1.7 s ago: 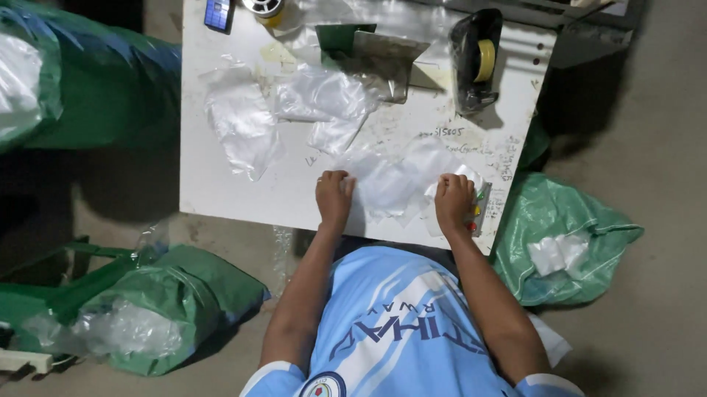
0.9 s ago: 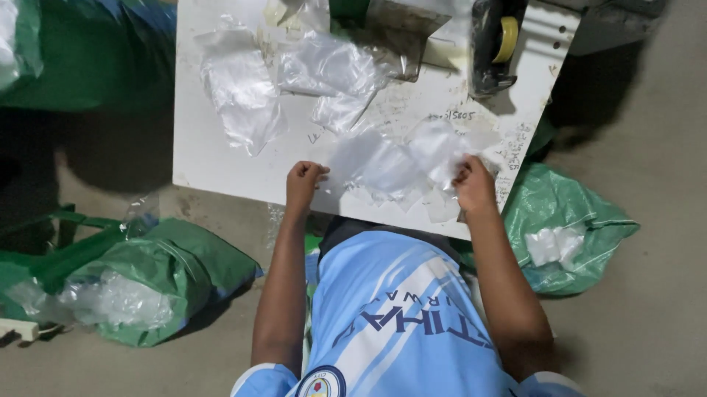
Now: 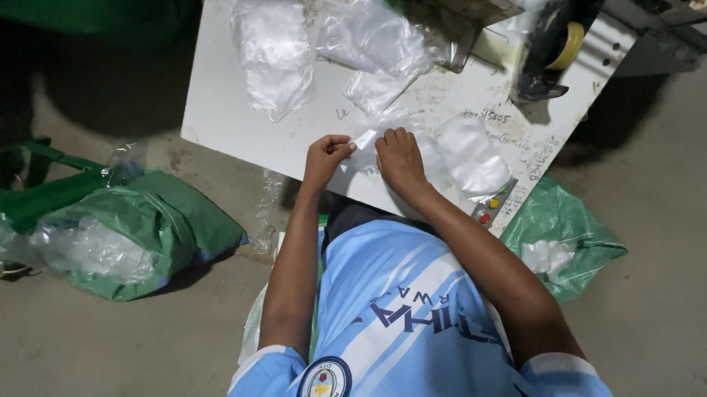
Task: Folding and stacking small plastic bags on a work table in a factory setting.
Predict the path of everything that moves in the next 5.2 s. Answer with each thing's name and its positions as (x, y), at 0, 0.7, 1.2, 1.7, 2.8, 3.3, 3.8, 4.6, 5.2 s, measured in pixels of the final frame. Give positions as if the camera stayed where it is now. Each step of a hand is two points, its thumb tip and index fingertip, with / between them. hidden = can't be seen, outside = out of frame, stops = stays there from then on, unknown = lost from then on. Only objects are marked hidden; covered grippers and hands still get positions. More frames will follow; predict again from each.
stack of small clear plastic bags: (425, 165) (425, 165) (425, 165) (425, 165) (424, 165) (409, 156) (411, 151) (430, 225) (423, 197)
single clear plastic bag: (365, 154) (314, 168) (346, 170) (389, 175) hidden hidden hidden hidden hidden
left hand: (357, 146)/(350, 140) (286, 181)/(283, 178) (306, 174)/(302, 174) (354, 164)/(358, 172) (358, 175)/(353, 167) (368, 171)/(362, 189) (395, 145)/(377, 154) (394, 238)/(389, 193) (393, 167)/(393, 172)
right hand: (381, 152)/(383, 154) (343, 170)/(335, 147) (384, 164)/(380, 168) (427, 171)/(424, 174) (424, 183)/(444, 169) (400, 150)/(419, 125) (401, 152)/(418, 132) (412, 208)/(406, 208) (388, 186)/(386, 175)

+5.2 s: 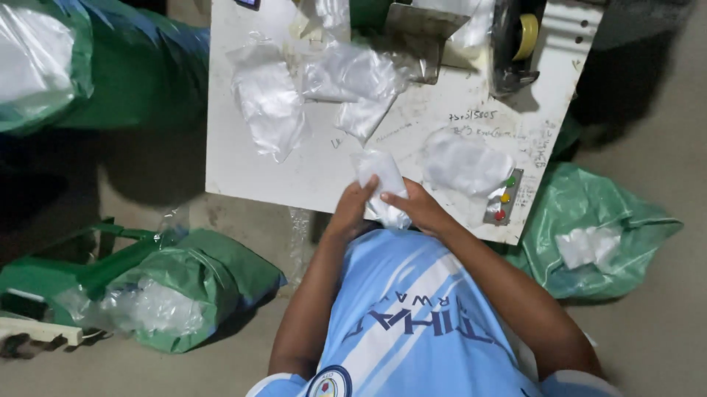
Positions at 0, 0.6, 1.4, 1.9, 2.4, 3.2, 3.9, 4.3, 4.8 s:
stack of small clear plastic bags: (382, 187) (422, 168) (403, 188) (393, 177) (406, 181) (400, 207) (433, 173) (425, 181) (428, 192)
left hand: (384, 177)/(388, 183) (307, 138)/(307, 140) (394, 162)/(388, 168) (412, 183)/(411, 180) (396, 198)/(395, 175) (386, 199)/(385, 194) (402, 172)/(401, 172) (402, 177)/(400, 176) (411, 186)/(409, 182)
right hand: (381, 195)/(381, 186) (414, 175)/(418, 169) (383, 187)/(390, 173) (413, 186)/(407, 174) (407, 186)/(410, 172) (401, 197)/(406, 195) (527, 53)/(517, 74) (526, 100)/(524, 112) (425, 179)/(425, 189)

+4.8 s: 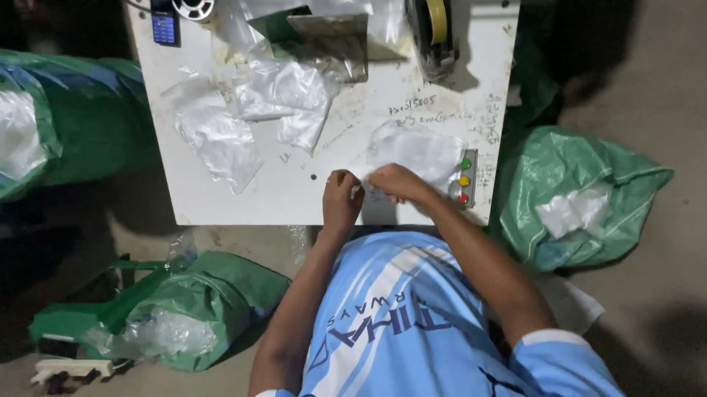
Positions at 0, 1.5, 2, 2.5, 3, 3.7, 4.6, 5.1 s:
stack of small clear plastic bags: (373, 193) (443, 108) stops
stack of small clear plastic bags: (418, 152) (382, 171) (379, 233) (354, 189) (338, 172) (327, 181) (362, 191) (364, 165)
clear plastic wrapper bag: hidden hidden hidden hidden (241, 172) (308, 185) hidden hidden
left hand: (360, 189)/(355, 186) (384, 187)/(364, 209) (368, 226)/(368, 230) (349, 198)/(312, 180) (263, 175)/(261, 178) (312, 186)/(307, 182) (344, 167)/(342, 169) (350, 185)/(344, 172)
right hand: (368, 181)/(373, 190) (382, 184)/(386, 165) (389, 221)/(381, 223) (363, 187)/(367, 176) (319, 181)/(327, 170) (322, 180)/(328, 175) (348, 172)/(362, 164) (379, 157)/(382, 156)

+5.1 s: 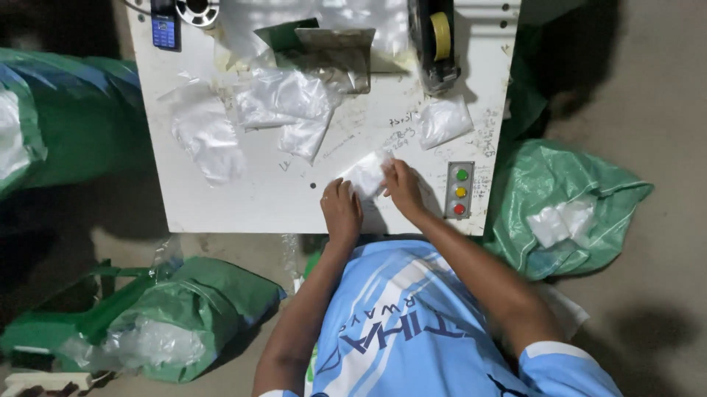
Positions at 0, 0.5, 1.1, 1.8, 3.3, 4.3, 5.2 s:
stack of small clear plastic bags: (368, 174) (362, 184) (366, 215) (363, 202) (416, 149) (443, 123) (443, 123)
stack of small clear plastic bags: hidden hidden hidden hidden hidden (377, 23) (387, 183)
stack of small clear plastic bags: hidden hidden hidden hidden hidden (275, 25) (355, 145)
left hand: (354, 193)/(349, 181) (355, 182)/(357, 163) (356, 210)/(353, 203) (351, 193)/(343, 192) (367, 153)/(362, 149) (252, 15)/(236, 16) (350, 198)/(339, 137)
right hand: (383, 167)/(386, 166) (363, 193)/(359, 171) (367, 206)/(372, 199) (415, 138)/(412, 142) (432, 152)/(432, 146) (386, 12)/(406, 19) (394, 205)/(405, 202)

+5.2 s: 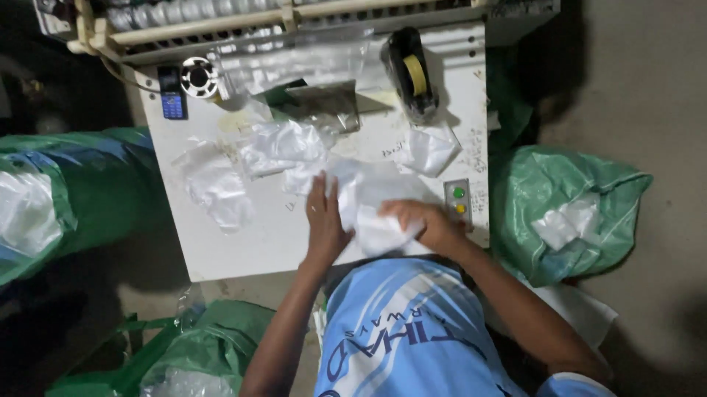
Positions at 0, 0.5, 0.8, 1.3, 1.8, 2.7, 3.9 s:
stack of small clear plastic bags: (384, 215) (392, 265) (391, 245) (359, 233) (362, 241) (371, 221) (410, 213)
clear plastic wrapper bag: hidden hidden hidden hidden (232, 204) (357, 202) hidden
left hand: (354, 232)/(334, 178) (395, 287)/(371, 242) (382, 246)/(352, 223) (358, 230)/(362, 228) (225, 210)/(237, 221) (346, 195)/(354, 207) (404, 235)/(401, 211)
right hand: (392, 237)/(401, 232) (410, 258)/(399, 262) (395, 236)/(393, 225) (353, 243)/(352, 223) (353, 239)/(359, 236) (368, 224)/(372, 215) (415, 217)/(421, 208)

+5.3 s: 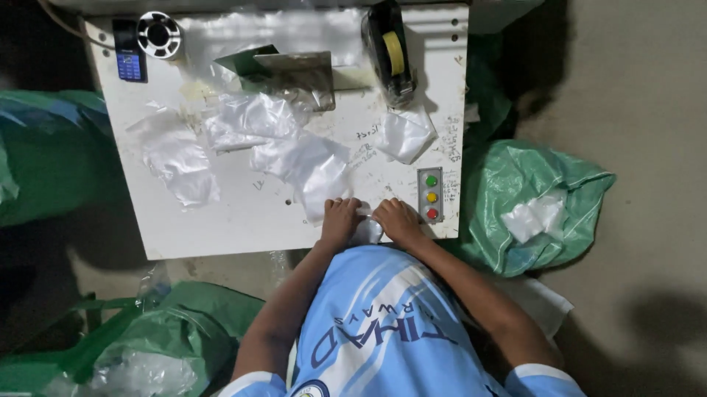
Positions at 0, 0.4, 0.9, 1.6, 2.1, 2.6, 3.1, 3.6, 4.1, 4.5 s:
stack of small clear plastic bags: (368, 226) (370, 220) (367, 174) (390, 192) (402, 133) (403, 141) stops
stack of small clear plastic bags: (318, 173) (318, 173) (318, 173) (318, 173) (316, 163) (323, 170) (341, 229) (313, 201) (310, 206) (309, 199)
clear plastic wrapper bag: hidden hidden hidden hidden hidden hidden hidden hidden (196, 175) (207, 186)
left hand: (364, 218)/(359, 207) (367, 211)/(362, 208) (362, 185)/(361, 186) (381, 193)/(381, 190) (333, 178)/(332, 174) (328, 175)/(310, 189) (323, 234)/(325, 259) (308, 197)/(315, 198) (196, 179)/(202, 189) (234, 185)/(231, 192)
right hand: (371, 218)/(376, 216) (392, 185)/(392, 178) (410, 92)/(416, 108) (388, 176)/(397, 190) (418, 151)/(416, 141) (333, 201)/(349, 175) (361, 230)/(358, 198) (308, 214)/(333, 185) (301, 209)/(311, 199) (307, 199)/(314, 187)

